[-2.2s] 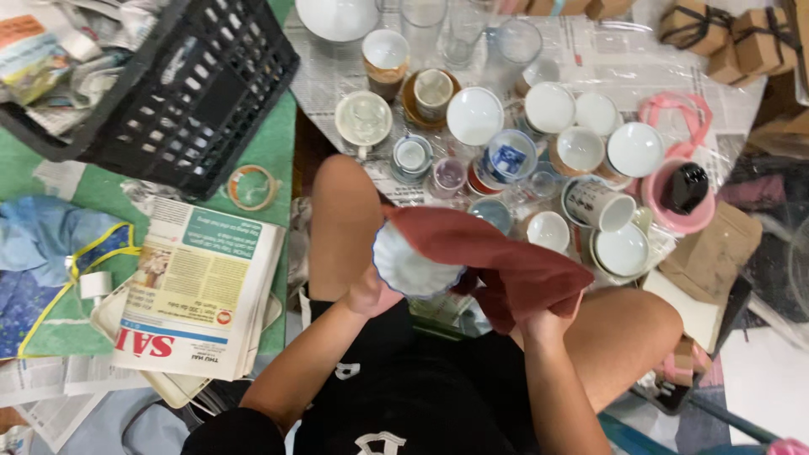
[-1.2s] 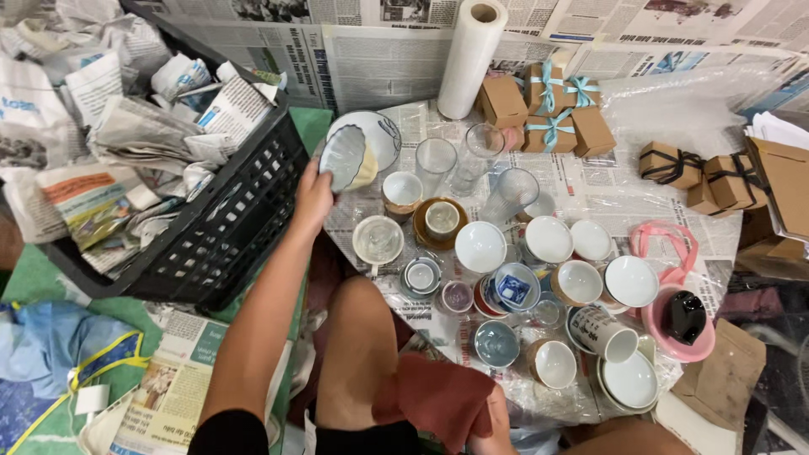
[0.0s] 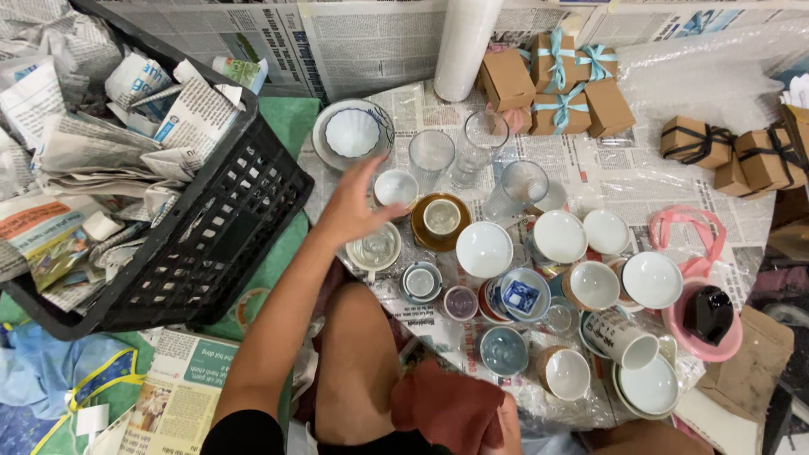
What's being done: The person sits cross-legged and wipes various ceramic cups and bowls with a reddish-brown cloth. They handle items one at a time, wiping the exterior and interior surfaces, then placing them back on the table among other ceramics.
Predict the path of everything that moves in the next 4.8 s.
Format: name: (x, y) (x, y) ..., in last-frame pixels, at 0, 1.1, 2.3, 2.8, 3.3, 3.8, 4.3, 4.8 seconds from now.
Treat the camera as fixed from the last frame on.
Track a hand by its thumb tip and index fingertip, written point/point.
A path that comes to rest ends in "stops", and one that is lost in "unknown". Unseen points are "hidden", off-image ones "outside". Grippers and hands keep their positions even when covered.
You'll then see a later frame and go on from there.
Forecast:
reddish-brown cloth: (445, 404) (583, 449) (445, 447) (491, 422) (477, 440) (485, 423) (475, 442) (478, 450)
orange patterned teacup with white interior: (396, 191) (419, 381) (455, 398) (479, 389) (463, 384) (474, 389) (476, 389) (481, 384)
left hand: (397, 204)/(381, 153) (389, 369)/(442, 361) (466, 429)/(469, 403) (493, 454)/(505, 395) (465, 405)/(477, 375) (487, 451)/(501, 383) (464, 394)/(483, 379) (478, 413)/(481, 365)
right hand: (465, 385)/(452, 375) (634, 442)/(579, 399) (467, 449)/(447, 433) (507, 411)/(489, 393) (483, 443)/(477, 431) (497, 408)/(480, 396) outside/(480, 432) (492, 453)/(496, 439)

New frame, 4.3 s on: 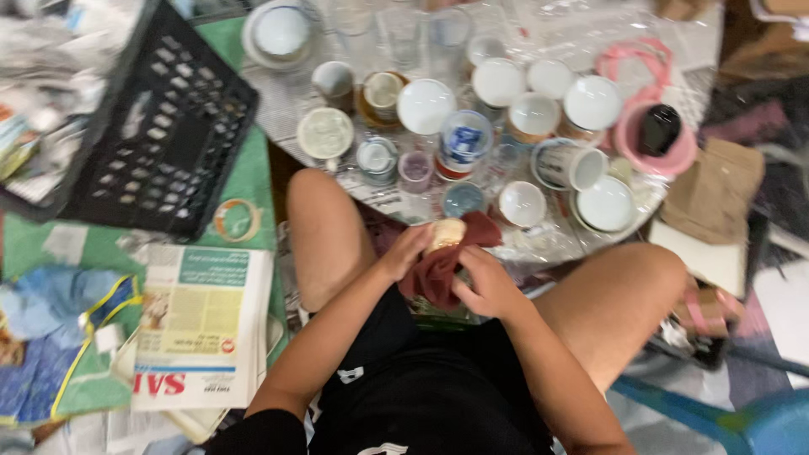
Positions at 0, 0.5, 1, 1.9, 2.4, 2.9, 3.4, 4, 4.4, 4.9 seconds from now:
reddish-brown cloth: (442, 265) (439, 262) (449, 265) (438, 249) (439, 250) (445, 255) (455, 233) (431, 247) (448, 245) (446, 256)
orange patterned teacup with white interior: (446, 235) (446, 226) (441, 230) (437, 223) (439, 223) (447, 219) (435, 210) (437, 216) (439, 220) (440, 225)
left hand: (428, 230)/(451, 225) (443, 244)/(445, 210) (445, 259)/(440, 202) (422, 227)/(447, 220) (439, 245)/(446, 205) (446, 254)/(443, 211) (416, 233)/(432, 201) (424, 234)/(444, 211) (452, 255)/(446, 216) (451, 259)/(450, 221)
right hand: (453, 281)/(446, 258) (452, 262)/(453, 250) (461, 260)/(463, 256) (450, 260)/(450, 243) (455, 261)/(460, 246) (458, 255)/(464, 245) (485, 246)/(484, 228) (447, 268)/(456, 239) (467, 240)/(459, 239) (444, 263)/(453, 233)

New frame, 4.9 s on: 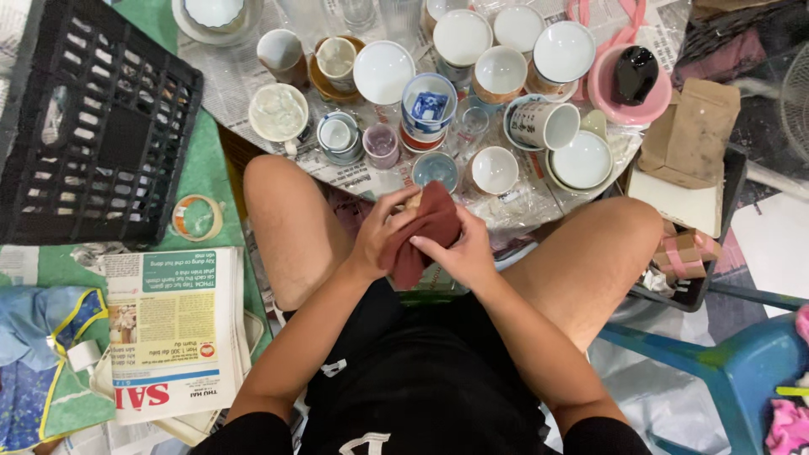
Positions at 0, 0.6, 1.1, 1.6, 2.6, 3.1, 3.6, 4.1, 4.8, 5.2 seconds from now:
reddish-brown cloth: (421, 234) (431, 220) (417, 232) (419, 226) (436, 195) (430, 202) (449, 199) (460, 190) (472, 195) (479, 193)
orange patterned teacup with white interior: (412, 202) hidden hidden hidden (459, 215) (429, 205) (400, 195) (411, 200) (451, 222) (454, 217)
left hand: (426, 237)/(421, 197) (391, 204)/(411, 205) (409, 214)/(422, 214) (407, 217)/(420, 212) (432, 237)/(448, 231) (428, 234)/(426, 218) (363, 193)/(386, 177) (382, 207)/(399, 190) (419, 234)/(426, 214) (419, 222)/(416, 206)
right hand: (419, 241)/(427, 209) (469, 213)/(447, 198) (422, 228)/(430, 193) (413, 248)/(423, 197) (480, 187)/(456, 181) (437, 217)/(436, 174) (469, 189)/(459, 173) (482, 188)/(464, 172) (483, 181)/(445, 187) (493, 181)/(456, 184)

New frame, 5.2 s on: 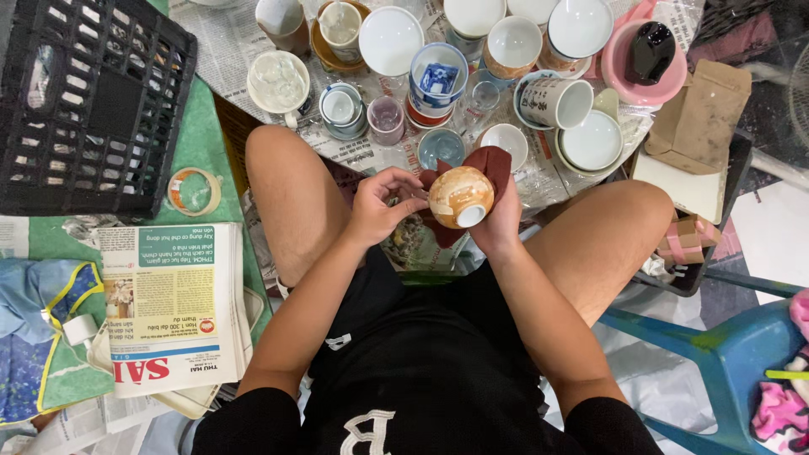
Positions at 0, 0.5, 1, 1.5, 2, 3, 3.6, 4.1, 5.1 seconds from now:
reddish-brown cloth: (487, 172) (457, 180) (433, 172) (408, 187) (408, 190) (417, 192) (439, 200) (442, 191) (439, 197)
orange patterned teacup with white interior: (460, 197) (427, 185) hidden hidden hidden hidden (422, 173) (418, 171) (429, 164)
left hand: (424, 202)/(420, 185) (420, 196)/(426, 166) (433, 206)/(427, 152) (386, 184)/(422, 150) (376, 175)/(416, 166) (403, 182)/(423, 151) (423, 204)/(416, 149) (422, 199)/(412, 149) (426, 206)/(420, 150)
right hand: (501, 160)/(463, 163) (456, 193)/(460, 166) (428, 232)/(413, 207) (423, 214)/(431, 187) (420, 226)/(423, 208) (438, 204)/(442, 200) (453, 190)/(451, 190) (466, 179)/(457, 176) (460, 186)/(451, 175)

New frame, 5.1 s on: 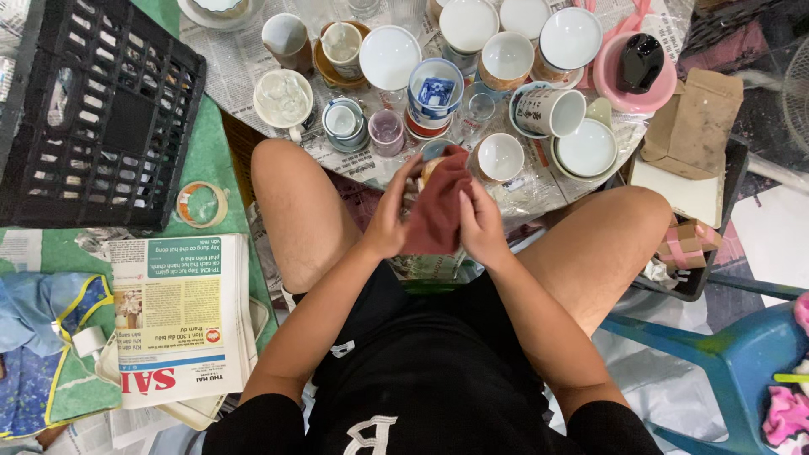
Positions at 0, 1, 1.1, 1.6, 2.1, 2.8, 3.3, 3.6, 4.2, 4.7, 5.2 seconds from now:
left hand: (426, 213)/(420, 159) (410, 192)/(431, 175) (410, 191)/(430, 177) (423, 218)/(426, 170) (416, 197)/(421, 171) (410, 189)/(422, 168) (426, 214)/(421, 165) (408, 186)/(429, 182) (396, 179)/(427, 176) (426, 210)/(418, 156) (404, 182)/(425, 167)
right hand: (459, 195)/(450, 184) (443, 215)/(438, 201) (440, 221)/(435, 206) (449, 205)/(439, 193) (443, 209)/(439, 197) (440, 214)/(438, 194) (458, 202)/(450, 184) (447, 209)/(450, 185) (440, 216)/(443, 192) (450, 202)/(446, 186) (441, 216)/(443, 197)

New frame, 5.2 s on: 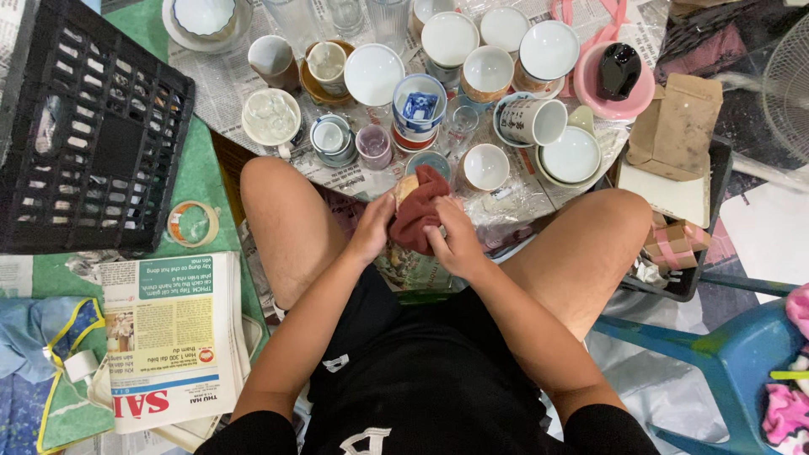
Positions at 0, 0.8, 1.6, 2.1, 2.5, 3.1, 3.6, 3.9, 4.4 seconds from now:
reddish-brown cloth: (417, 212) (415, 218) (416, 206) (411, 228) (411, 229) (422, 227) (399, 226) (419, 226) (430, 183)
orange patterned teacup with white interior: (406, 188) (407, 185) hidden hidden hidden hidden hidden (395, 218) (411, 211)
left hand: (393, 194)/(413, 180) (395, 197)/(408, 178) (401, 221)/(415, 186) (400, 220)/(422, 214) (415, 237)/(417, 203) (427, 241)/(424, 203) (400, 223)/(420, 210) (386, 227)/(413, 196) (420, 239)/(390, 180)
right hand: (430, 227)/(430, 208) (432, 220)/(430, 205) (428, 236)/(428, 186) (410, 257)/(414, 189) (418, 243)/(416, 191) (426, 227)/(423, 183) (402, 256)/(416, 192) (420, 248)/(445, 168) (444, 228)/(412, 223)

